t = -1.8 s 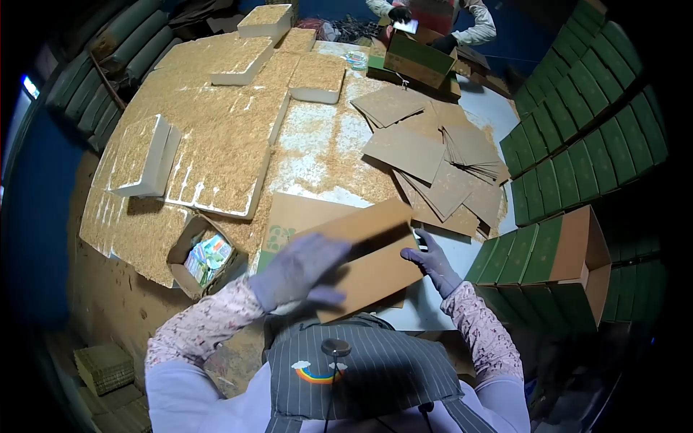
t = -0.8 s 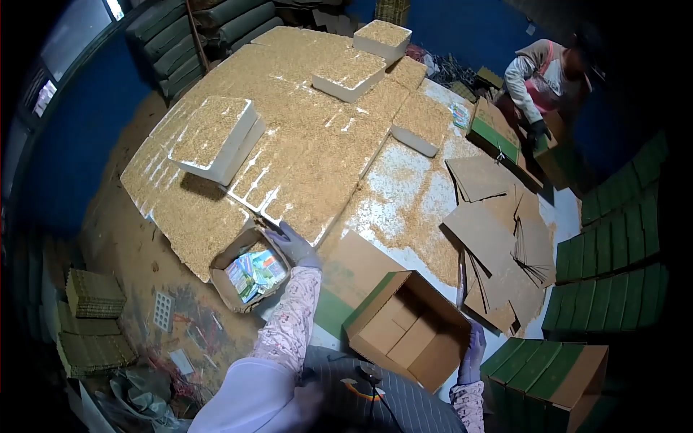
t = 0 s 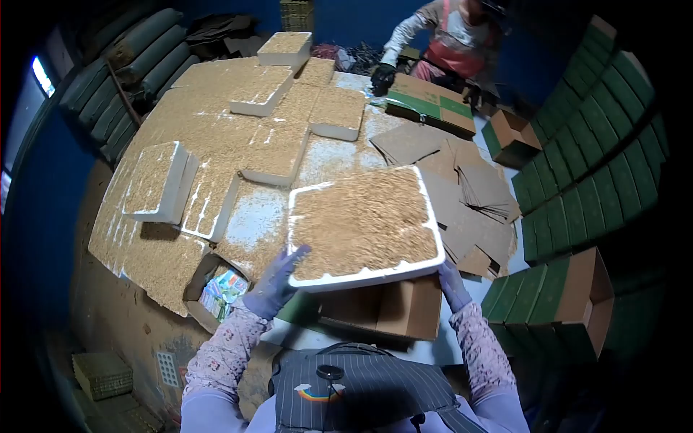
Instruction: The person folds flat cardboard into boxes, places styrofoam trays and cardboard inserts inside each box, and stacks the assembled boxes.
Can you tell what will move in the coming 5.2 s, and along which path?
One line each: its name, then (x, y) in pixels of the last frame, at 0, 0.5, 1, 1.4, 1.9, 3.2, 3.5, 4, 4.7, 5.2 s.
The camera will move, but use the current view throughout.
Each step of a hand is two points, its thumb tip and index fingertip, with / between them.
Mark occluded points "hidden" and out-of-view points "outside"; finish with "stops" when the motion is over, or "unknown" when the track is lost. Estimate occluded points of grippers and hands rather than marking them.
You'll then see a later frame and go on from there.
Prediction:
green and brown cardboard box: (374, 309) (374, 309) (374, 309) (374, 309) (374, 309) (372, 297) (422, 336) hidden (608, 292) (608, 292)
green and brown cardboard box: (300, 310) (300, 310) (300, 310) (300, 310) (300, 310) (300, 310) (300, 310) (300, 310) (300, 310) (335, 297)
white styrofoam tray of husks: (363, 227) (369, 304) (370, 300) (370, 300) (370, 300) hidden hidden hidden hidden hidden
brown cardboard insert: (453, 211) (453, 211) (453, 211) (401, 219) (424, 271) (387, 306) (445, 347) hidden hidden hidden
left hand: (306, 284)/(309, 246) (343, 312)/(320, 277) (304, 306)/(299, 289) (238, 282)/(232, 278) (226, 276)/(225, 273) (347, 293)/(328, 282) (386, 303)/(375, 287) (572, 300)/(550, 277) (353, 293)/(343, 269) (295, 283)/(284, 263)
right hand: (435, 261)/(431, 257) (425, 271)/(420, 268) (438, 224)/(445, 204) (468, 251)/(468, 239) (475, 302)/(479, 288) (403, 304)/(416, 291) (446, 364)/(445, 352) (590, 415)/(589, 400) (474, 355)/(465, 352) (416, 305)/(415, 295)

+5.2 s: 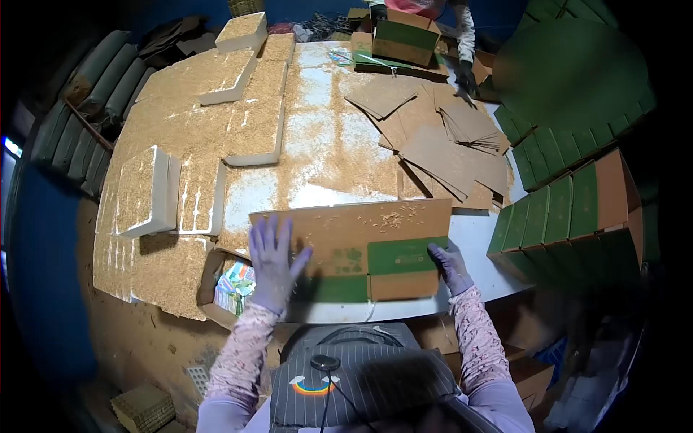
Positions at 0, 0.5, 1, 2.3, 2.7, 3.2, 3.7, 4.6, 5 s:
green and brown cardboard box: (352, 252) (358, 285) (364, 279) (367, 257) (364, 254) (358, 256) stops
white styrofoam tray of husks: (141, 192) (141, 192) (141, 192) (141, 193) (146, 190) (390, 223) (360, 266) stops
brown cardboard insert: (444, 166) (444, 166) (444, 166) (444, 166) (444, 166) (444, 166) (444, 166) (407, 179) (415, 179)
left hand: (306, 250)/(291, 231) (312, 293)/(312, 283) (359, 279)/(388, 269) (131, 225)/(139, 242) (134, 209)/(144, 217) (326, 232)/(309, 208) (327, 265)/(305, 239) (250, 279)/(244, 277) (237, 271)/(233, 270)
right hand: (432, 246)/(428, 237) (426, 279)/(424, 260) (376, 311)/(382, 298) (422, 217)/(417, 218) (422, 220)/(416, 220) (417, 207)/(411, 203) (413, 200)/(415, 192) (419, 214)/(421, 179) (438, 181)/(441, 174)

